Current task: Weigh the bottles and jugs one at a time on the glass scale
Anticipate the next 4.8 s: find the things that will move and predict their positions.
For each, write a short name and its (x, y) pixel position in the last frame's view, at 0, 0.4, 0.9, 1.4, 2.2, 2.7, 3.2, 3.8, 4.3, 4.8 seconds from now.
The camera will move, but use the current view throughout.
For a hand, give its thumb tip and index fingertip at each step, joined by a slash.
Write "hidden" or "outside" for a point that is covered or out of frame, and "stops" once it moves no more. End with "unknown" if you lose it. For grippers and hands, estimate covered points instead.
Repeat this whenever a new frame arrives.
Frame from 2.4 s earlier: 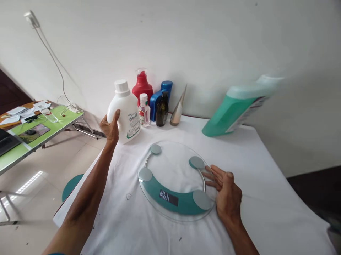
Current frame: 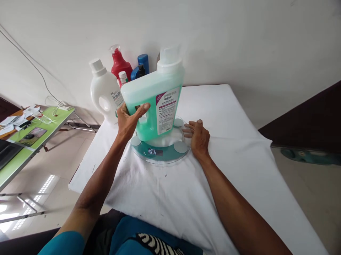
translucent jug of green liquid: (155, 101) (152, 102) (151, 100) (150, 97) (158, 105) (158, 105) (158, 105) (158, 105) (160, 106) (126, 76)
left hand: (150, 103)/(140, 112) (153, 115)/(143, 116) (155, 130)/(141, 119) (152, 127)/(140, 117) (120, 128)/(127, 124) (125, 129)/(132, 125) (126, 130)/(133, 129) (124, 128)/(130, 125) (149, 97)/(144, 103) (117, 62)/(115, 74)
right hand: (201, 118)/(186, 123) (201, 116)/(186, 124) (207, 125)/(197, 138) (205, 133)/(196, 142) (200, 127)/(190, 128) (199, 128)/(190, 128) (199, 128)/(189, 129) (199, 129)/(188, 129) (199, 128)/(191, 129) (201, 126)/(191, 127)

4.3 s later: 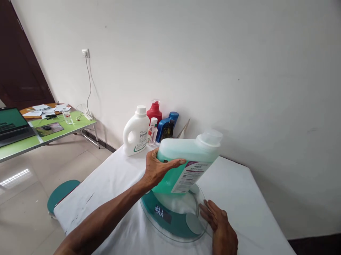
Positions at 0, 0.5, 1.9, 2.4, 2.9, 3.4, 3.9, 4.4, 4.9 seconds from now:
white detergent jug: (136, 133) (136, 133) (136, 133) (139, 129) (130, 120) (180, 156) (182, 158) (185, 156) (185, 156)
translucent jug of green liquid: (184, 164) (164, 126) (167, 132) stops
left hand: (185, 159)/(175, 158) (167, 119)/(158, 123) (150, 134)/(135, 121) (139, 126)/(135, 129) (113, 115)/(117, 126) (174, 153)/(156, 160) (172, 154)/(161, 161) (136, 155)/(138, 164) (137, 154)/(139, 163)
right hand: (218, 208)/(207, 201) (223, 208)/(208, 200) (221, 207)/(207, 200) (214, 211)/(209, 203) (228, 210)/(206, 199) (227, 209)/(205, 198) stops

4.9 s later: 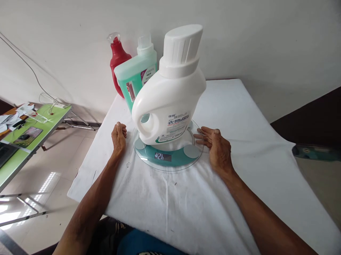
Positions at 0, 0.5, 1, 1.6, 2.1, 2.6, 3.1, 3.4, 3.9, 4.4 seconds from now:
white detergent jug: (169, 97) (169, 97) (169, 97) (169, 97) (163, 106) (176, 89) (233, 47) (224, 53) (230, 44) (230, 44)
translucent jug of green liquid: (134, 74) (134, 74) (134, 74) (134, 74) (134, 74) (134, 74) (134, 74) (134, 74) (134, 74) (139, 84)
left hand: (117, 121)/(126, 129) (118, 121)/(125, 129) (120, 121)/(126, 129) (121, 121)/(126, 129) (144, 113)/(144, 123) (179, 79)/(163, 84) (245, 23)/(223, 45) (233, 33)/(215, 52) (150, 78)/(129, 67) (138, 76)/(130, 86)
right hand: (218, 127)/(199, 128) (218, 127)/(199, 128) (218, 127)/(199, 128) (217, 127)/(199, 128) (219, 126)/(199, 127) (227, 126)/(202, 127) (218, 133)/(201, 130) (219, 131)/(201, 131) (219, 128)/(200, 129) (218, 125)/(200, 128)

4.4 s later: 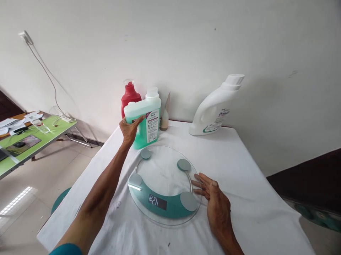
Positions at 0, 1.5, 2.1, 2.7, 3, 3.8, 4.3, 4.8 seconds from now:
translucent jug of green liquid: (144, 122) (168, 153) stops
left hand: (144, 115)/(136, 121) (124, 144)/(133, 149) (127, 153)/(132, 160) (127, 154)/(132, 159) (130, 156)/(133, 159) stops

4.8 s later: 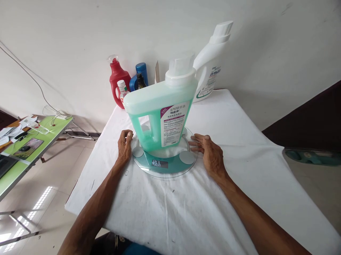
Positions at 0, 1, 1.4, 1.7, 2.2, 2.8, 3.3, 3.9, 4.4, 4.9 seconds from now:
translucent jug of green liquid: (160, 112) (160, 112) (160, 112) (161, 111) (169, 105) (232, 69) (226, 75) (219, 77) stops
small clear bottle with white cap: (123, 93) (123, 93) (123, 93) (123, 93) (123, 93) (123, 93) (123, 93) (123, 93) (126, 98) (120, 100)
left hand: (129, 132)/(132, 135) (128, 131)/(133, 135) (121, 122)/(130, 124) (124, 112)/(136, 119) (151, 97)/(137, 112) (234, 41)/(212, 63) (231, 53)/(216, 68) (157, 94)/(145, 89) (134, 104)/(125, 103) (131, 106)/(122, 105)
right hand: (207, 133)/(192, 135) (207, 134)/(192, 135) (207, 133)/(192, 135) (208, 133)/(193, 135) (213, 131)/(195, 134) (215, 134)/(197, 134) (213, 134)/(196, 135) (210, 134)/(195, 137) stops

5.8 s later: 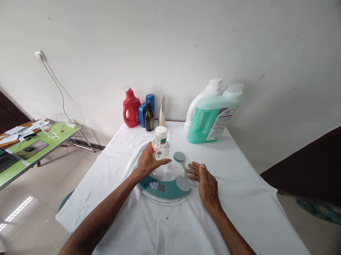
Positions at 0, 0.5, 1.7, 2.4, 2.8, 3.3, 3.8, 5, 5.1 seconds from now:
small clear bottle with white cap: (161, 147) (160, 147) (160, 147) (160, 147) (160, 147) (160, 147) (160, 147) (183, 110) (186, 110)
left hand: (169, 160)/(157, 147) (133, 149)/(137, 148) (135, 149)/(138, 149) (135, 149)/(138, 149) (135, 149)/(138, 149) (135, 148)/(136, 146) (164, 163)/(152, 138) (186, 120)/(179, 115) (188, 121)/(182, 116)

